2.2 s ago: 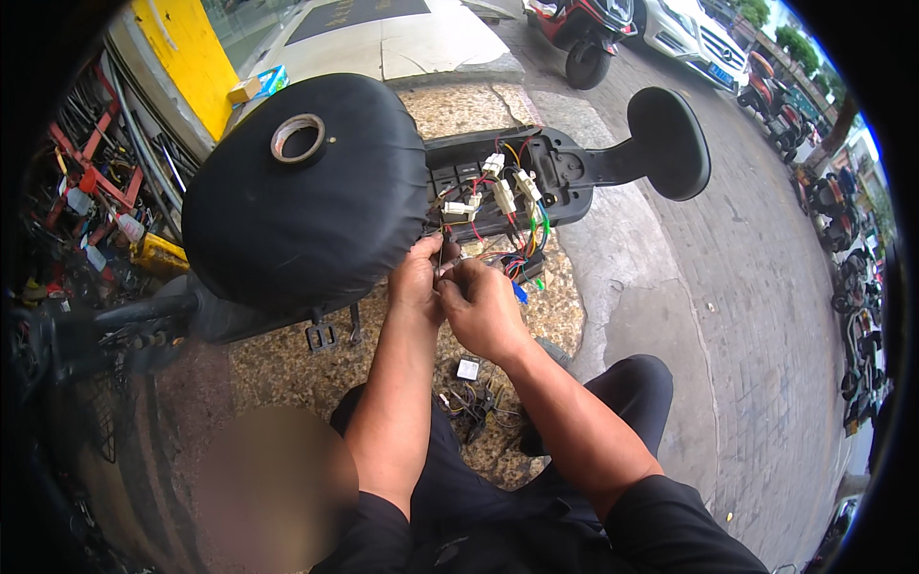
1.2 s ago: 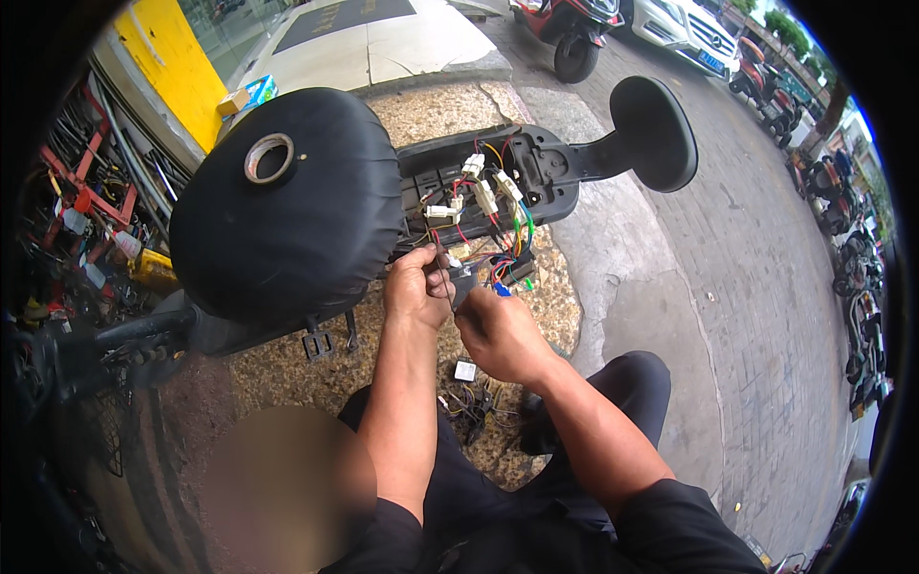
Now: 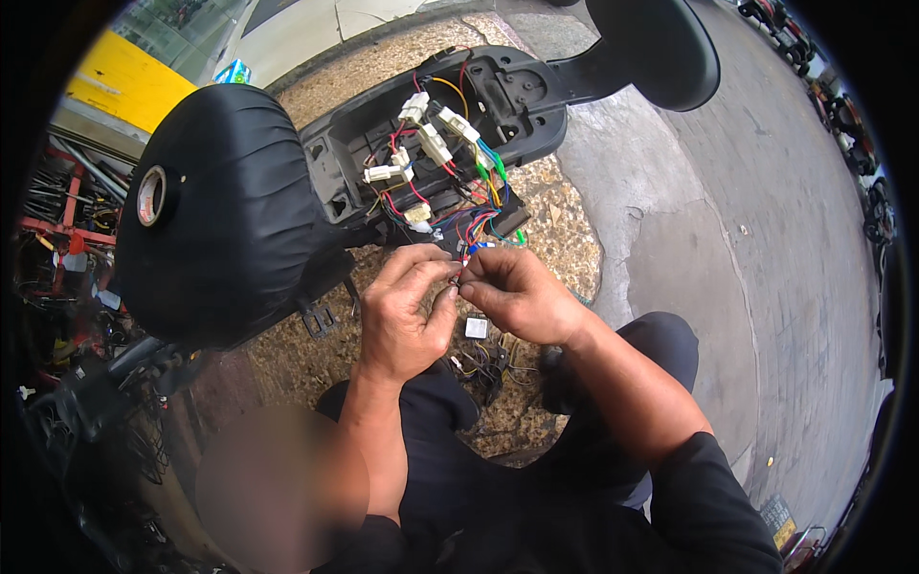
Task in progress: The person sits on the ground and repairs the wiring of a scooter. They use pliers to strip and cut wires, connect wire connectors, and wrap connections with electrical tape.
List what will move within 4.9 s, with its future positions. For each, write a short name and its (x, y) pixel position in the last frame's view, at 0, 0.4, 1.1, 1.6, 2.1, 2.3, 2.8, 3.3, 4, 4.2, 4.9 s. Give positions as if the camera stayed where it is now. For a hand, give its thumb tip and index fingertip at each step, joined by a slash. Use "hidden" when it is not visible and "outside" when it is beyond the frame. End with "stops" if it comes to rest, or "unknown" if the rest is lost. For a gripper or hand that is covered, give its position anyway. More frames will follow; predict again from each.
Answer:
thin black wire with stripped end: (448, 280) (450, 292) (431, 271) (436, 282) (444, 282) (440, 282) (391, 248) stops
left hand: (442, 286)/(447, 268) (443, 297)/(447, 288) (418, 275)/(420, 275) (427, 281)/(427, 282) (435, 289)/(435, 284) (435, 292)/(435, 283) (422, 288)/(427, 283) (417, 295)/(420, 292) (424, 286)/(422, 285) (425, 283)/(423, 285) (417, 298)/(418, 291)
right hand: (467, 295)/(471, 298) (458, 302)/(463, 310) (471, 290)/(470, 247) (465, 275)/(482, 285) (466, 277)/(476, 286) (467, 296)/(462, 275) (458, 295)/(472, 306) (459, 285)/(467, 308) (465, 282)/(469, 285) (470, 266)/(478, 286) (459, 318)/(466, 282)

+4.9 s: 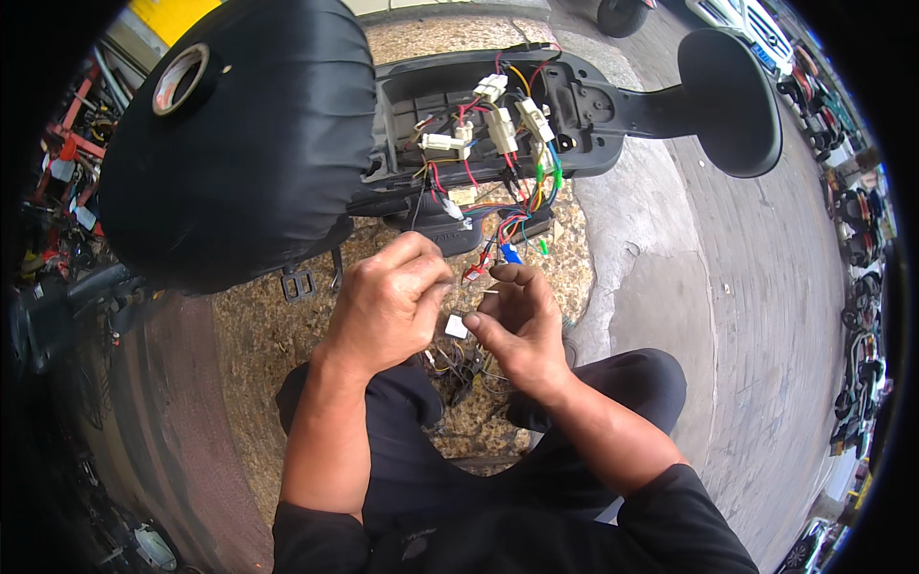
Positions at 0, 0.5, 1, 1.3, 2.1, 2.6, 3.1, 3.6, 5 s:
thin black wire with stripped end: (415, 222) (414, 228) (426, 292) (418, 279) (428, 288) (430, 293) (430, 297) (430, 294) (426, 251)
multicolored wire bundle with blue, red and white connectors: (503, 247) (503, 247) (503, 247) (503, 247) (503, 247) (503, 247) (503, 247) (503, 252) (480, 254)
left hand: (436, 285)/(441, 278) (428, 294)/(435, 280) (419, 266)/(413, 268) (410, 234)/(389, 260) (426, 274)/(417, 274) (426, 271)/(417, 282) (428, 288)/(422, 286) (431, 278)/(420, 287) (442, 274)/(438, 276)
right hand: (473, 315)/(488, 280) (457, 316)/(466, 317) (439, 319)/(443, 316) (445, 317)/(451, 322) (445, 301)/(446, 320) (450, 314)/(463, 314) (450, 308)/(454, 328) (492, 267)/(482, 278) (469, 264)/(472, 268)

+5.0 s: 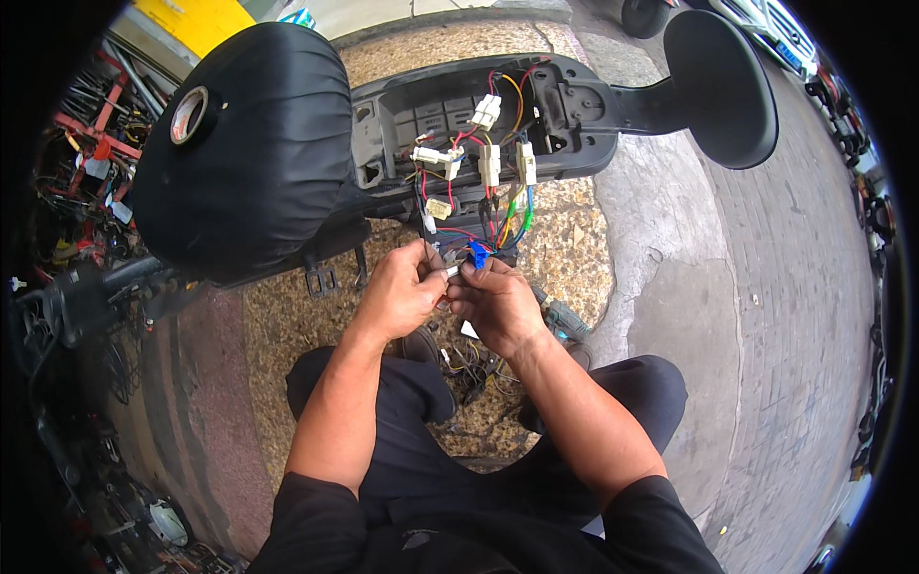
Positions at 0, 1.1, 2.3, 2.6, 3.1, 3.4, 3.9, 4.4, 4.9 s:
thin black wire with stripped end: (427, 251) (427, 249) (414, 250) (414, 250) (406, 251) stops
left hand: (441, 274)/(438, 275) (441, 274)/(437, 274) (426, 268)/(427, 266) (426, 268)/(426, 266) (416, 263)/(413, 262) (412, 261)/(408, 264) (415, 262)/(413, 263) stops
right hand: (468, 265)/(470, 268) (464, 273)/(463, 266) (482, 262)/(476, 268) (460, 285)/(460, 273) (508, 265)/(501, 258) (529, 256)/(520, 248) (528, 255)/(519, 247) (527, 254)/(518, 247) (516, 247)/(506, 252)

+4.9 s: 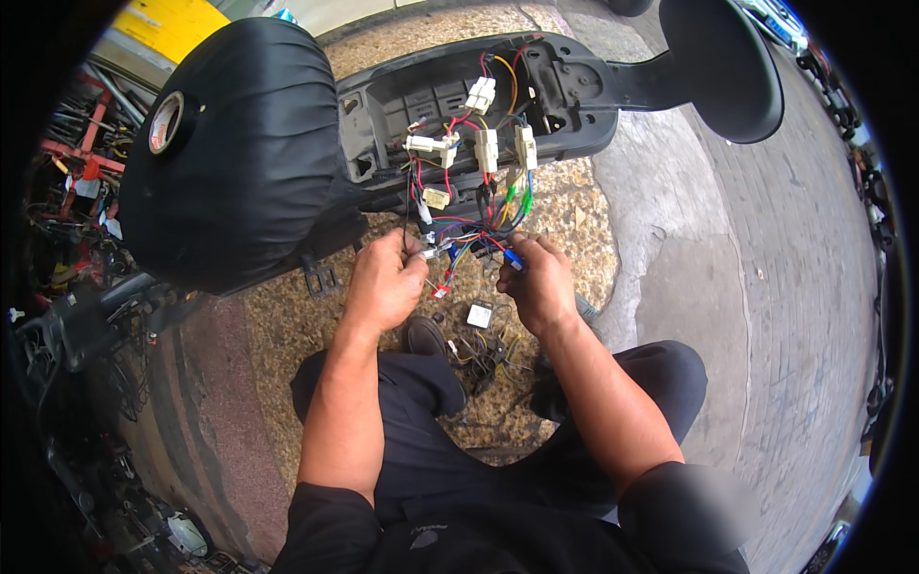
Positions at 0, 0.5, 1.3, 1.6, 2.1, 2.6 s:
thin black wire with stripped end: (405, 247) (414, 247) (420, 242) (425, 248) (424, 250) (430, 260)
left hand: (419, 258)/(416, 257) (440, 259)/(438, 259) (436, 256)/(439, 260) (444, 260)/(443, 272) (446, 267)/(445, 268) (449, 279)/(446, 283)
right hand: (519, 233)/(508, 238) (449, 298)/(461, 293) (454, 290)/(462, 284) (466, 289)/(470, 285) (468, 278)/(472, 293) (465, 286)/(466, 299)

